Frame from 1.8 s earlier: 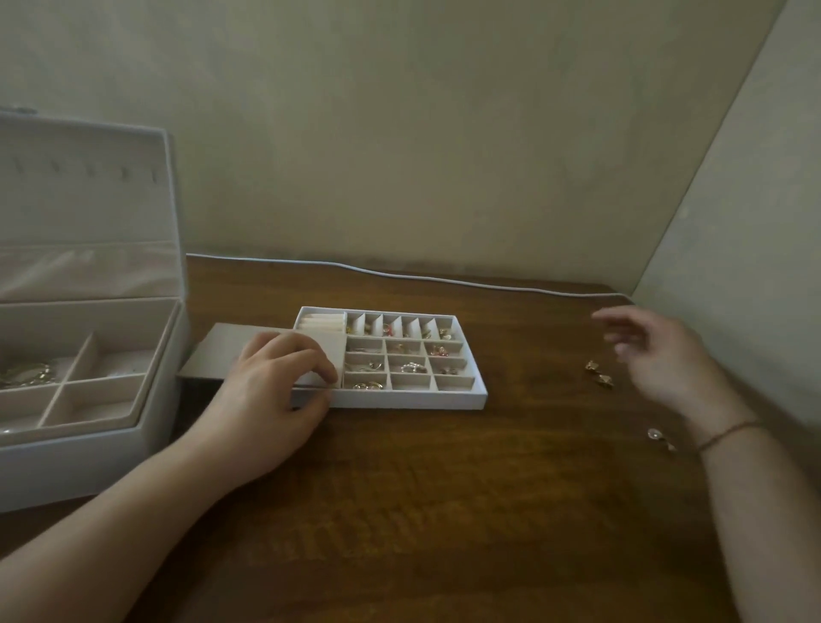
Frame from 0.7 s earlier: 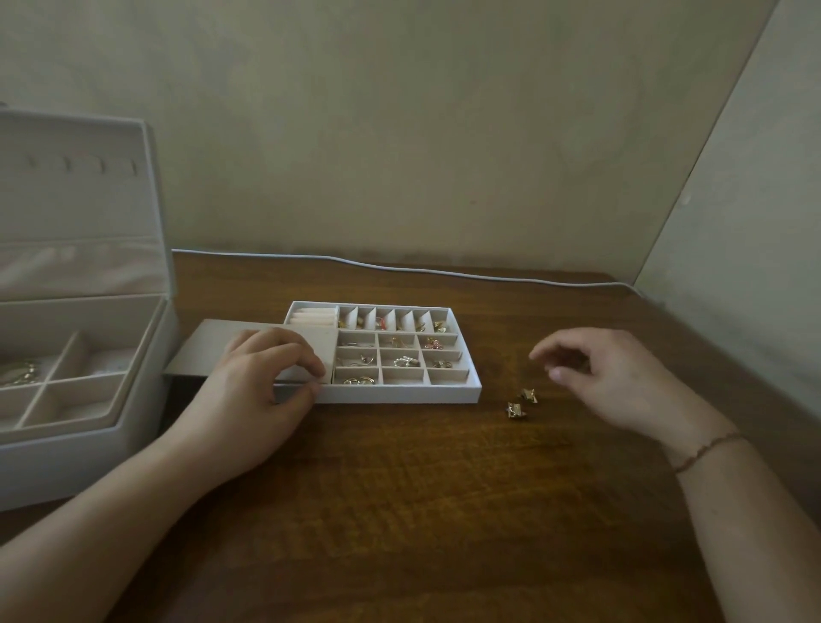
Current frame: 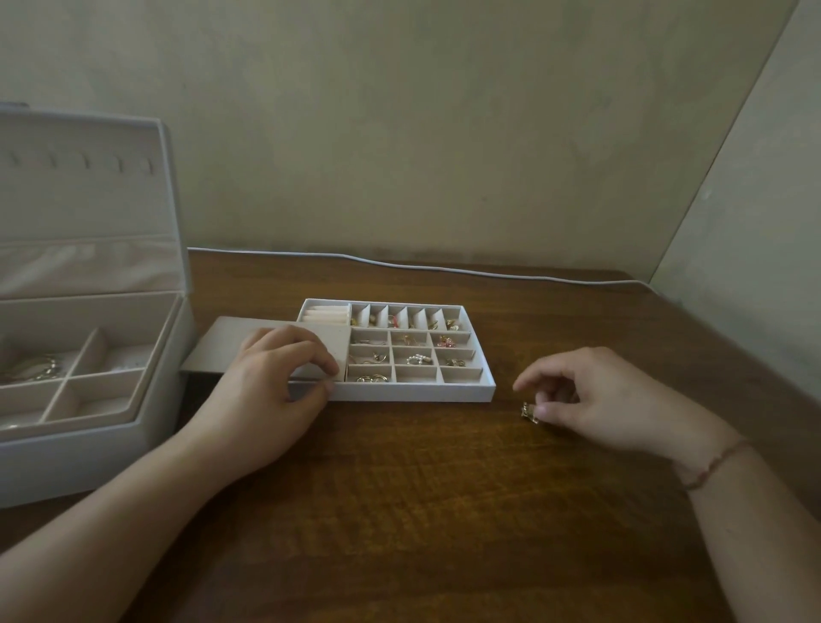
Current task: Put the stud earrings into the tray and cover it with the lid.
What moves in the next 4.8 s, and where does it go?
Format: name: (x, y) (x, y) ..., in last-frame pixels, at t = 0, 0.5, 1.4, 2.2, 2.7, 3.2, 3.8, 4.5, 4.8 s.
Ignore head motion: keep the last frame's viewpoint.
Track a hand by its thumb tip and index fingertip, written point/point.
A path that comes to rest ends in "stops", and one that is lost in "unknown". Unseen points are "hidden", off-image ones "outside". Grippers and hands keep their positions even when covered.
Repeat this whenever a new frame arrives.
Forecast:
gold stud earrings: (529, 412) (520, 411) (495, 414) (485, 428) (411, 356) (403, 378) stops
silver crystal stud earrings: (675, 430) (675, 430) (675, 430) (675, 430) (675, 430) (675, 430) (675, 430) (526, 358) (466, 362)
left hand: (331, 382)/(342, 374) (332, 381)/(343, 371) (332, 378)/(343, 369) (332, 380)/(343, 369) (332, 380)/(343, 371) (333, 378)/(343, 368) (337, 387)/(348, 376) (337, 367)/(336, 378) (308, 396)/(282, 412)
right hand: (528, 411)/(505, 392) (514, 400)/(509, 403) (497, 413)/(482, 400) (472, 417)/(460, 417) (409, 345)/(403, 349) (469, 315)/(442, 318) (681, 410)/(622, 391) (528, 355)/(509, 339) (472, 365)/(452, 348)

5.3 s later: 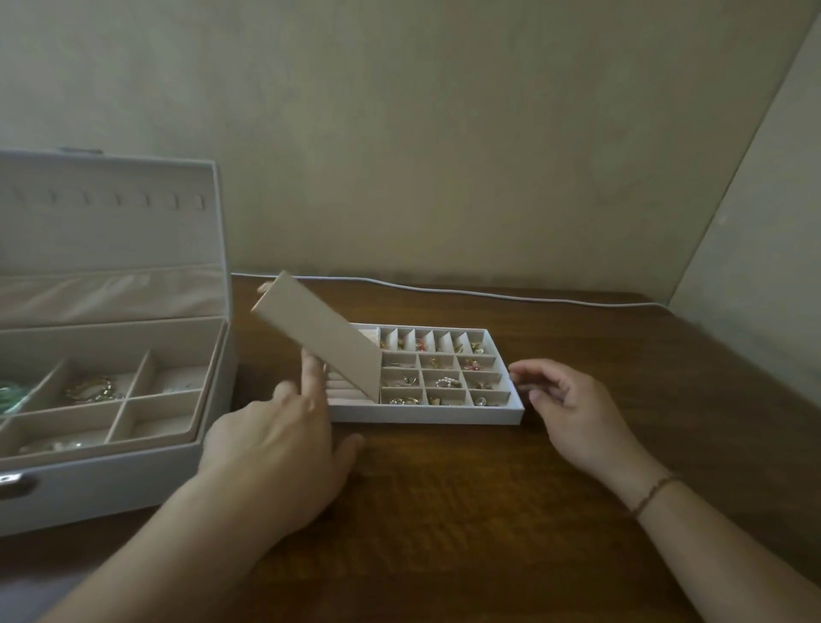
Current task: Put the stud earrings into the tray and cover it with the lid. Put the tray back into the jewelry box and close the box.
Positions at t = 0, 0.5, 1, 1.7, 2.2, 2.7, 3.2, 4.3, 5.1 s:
white divided jewelry tray: (419, 375) (419, 375) (420, 374) (439, 352) (83, 351) (35, 382) (29, 396) hidden hidden
flat beige tray lid: (323, 334) (444, 377) (448, 378) (461, 353) (132, 350) (74, 380) (65, 413) hidden hidden
white jewelry box with clasp: (103, 379) (103, 379) (103, 379) (103, 379) (103, 379) (103, 379) (103, 379) (103, 379) (87, 408)
left hand: (373, 423)/(329, 325) (451, 450)/(443, 376) (457, 446)/(450, 373) (394, 393)/(333, 313) outside outside outside outside outside
right hand: (530, 387)/(503, 362) (505, 387)/(496, 359) (482, 394)/(483, 388) (495, 395)/(508, 359) (154, 406)/(209, 349) (93, 424)/(146, 381) (78, 476)/(120, 425) (176, 330)/(162, 324) (124, 467)/(148, 354)

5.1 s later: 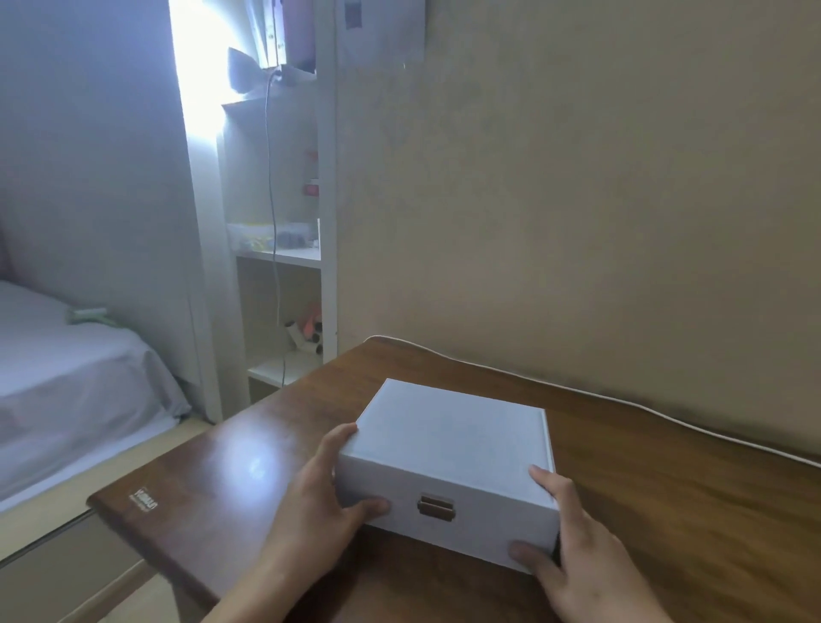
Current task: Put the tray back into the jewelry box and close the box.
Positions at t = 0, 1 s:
white jewelry box with clasp: (448, 468) (413, 352)
left hand: (384, 505)/(359, 428) (369, 370)/(355, 356)
right hand: (504, 533)/(529, 453) (440, 386)/(456, 342)

